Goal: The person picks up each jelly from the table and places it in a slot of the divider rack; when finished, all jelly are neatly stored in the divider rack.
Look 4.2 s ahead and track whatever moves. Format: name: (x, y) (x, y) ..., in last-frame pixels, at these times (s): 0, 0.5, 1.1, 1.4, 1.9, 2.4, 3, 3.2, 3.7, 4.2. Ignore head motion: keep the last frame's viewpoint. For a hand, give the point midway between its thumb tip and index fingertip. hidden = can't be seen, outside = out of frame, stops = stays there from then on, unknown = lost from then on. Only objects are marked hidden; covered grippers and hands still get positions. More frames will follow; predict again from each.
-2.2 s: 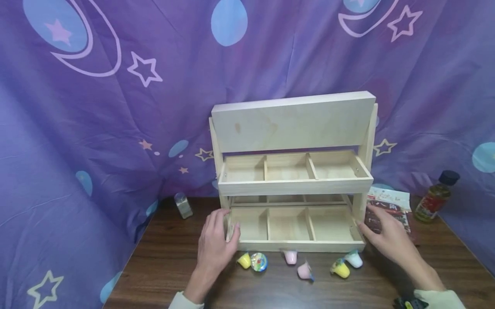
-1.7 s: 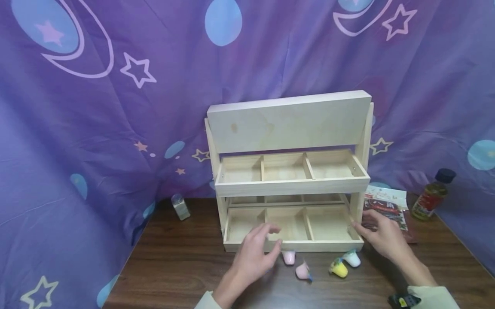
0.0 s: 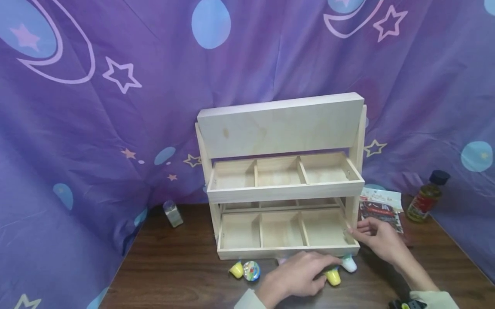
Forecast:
yellow jelly cup: (333, 276) (332, 278) (329, 281) (329, 282) (324, 268) (320, 235) (321, 226) stops
left hand: (339, 267) (341, 274) (335, 275) (338, 277) (338, 267) (334, 233) (331, 226) (331, 227) (328, 225) (325, 223)

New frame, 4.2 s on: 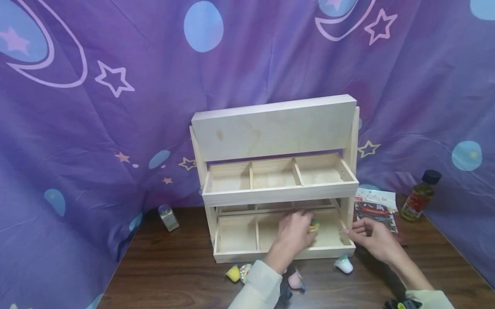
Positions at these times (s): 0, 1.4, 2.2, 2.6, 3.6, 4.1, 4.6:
white jelly cup: (343, 264) (349, 268) (344, 274) (343, 273) (341, 258) (326, 231) (326, 227)
left hand: (321, 224) (348, 265) (348, 267) (352, 271) (355, 255) (336, 228) (333, 227)

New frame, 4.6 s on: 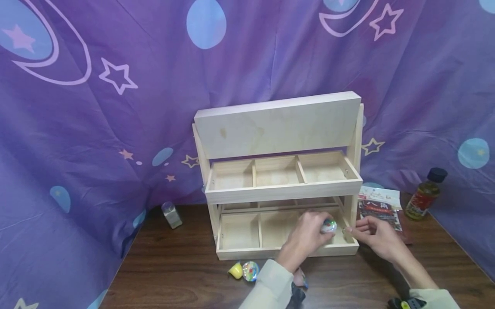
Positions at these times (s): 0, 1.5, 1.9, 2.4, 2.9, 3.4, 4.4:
pink jelly cup: (300, 279) (300, 279) (300, 279) (300, 279) (299, 282) (298, 283) (304, 296)
left hand: (337, 225) (341, 232) (339, 243) (320, 254) (310, 270) (310, 279) (310, 292)

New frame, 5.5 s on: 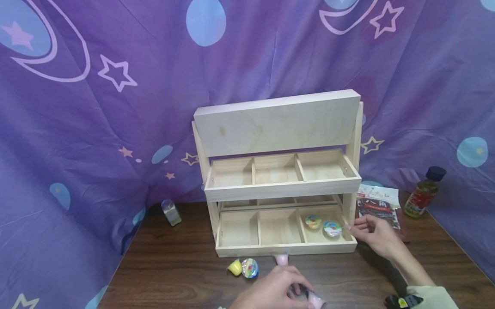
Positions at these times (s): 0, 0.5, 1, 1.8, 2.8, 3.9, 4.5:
pink jelly cup: (315, 300) (313, 293) (314, 292) (316, 294) (292, 243) (283, 217) (287, 224)
left hand: (318, 294) (318, 292) (318, 291) (322, 290) (303, 242) (293, 215) (295, 220)

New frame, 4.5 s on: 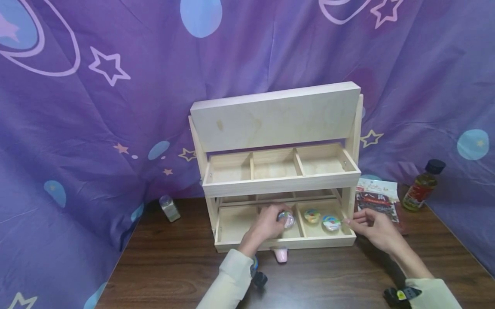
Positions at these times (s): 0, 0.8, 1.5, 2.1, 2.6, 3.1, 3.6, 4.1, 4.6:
pink jelly cup: (281, 255) (281, 255) (281, 255) (281, 255) (283, 255) (286, 259) (288, 262) (288, 265) (292, 269)
left hand: (294, 215) (295, 212) (293, 212) (288, 237) (290, 249) (295, 257) (296, 264) (292, 256) (299, 266)

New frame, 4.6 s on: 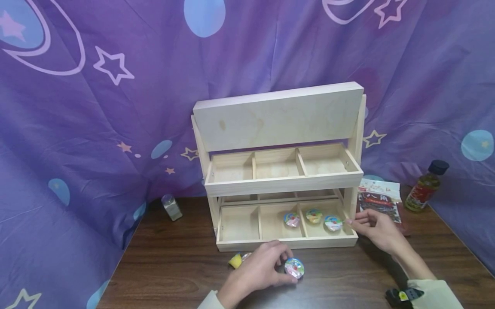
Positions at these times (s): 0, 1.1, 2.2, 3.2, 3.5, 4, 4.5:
pink jelly cup: (294, 269) (281, 232) (275, 222) stops
jelly cup with colorful lid: (246, 256) (246, 256) (246, 256) (246, 256) (246, 256) (246, 256) (251, 267)
left hand: (301, 266) (294, 230) (287, 219) (285, 218) (275, 224) (263, 249) (260, 261)

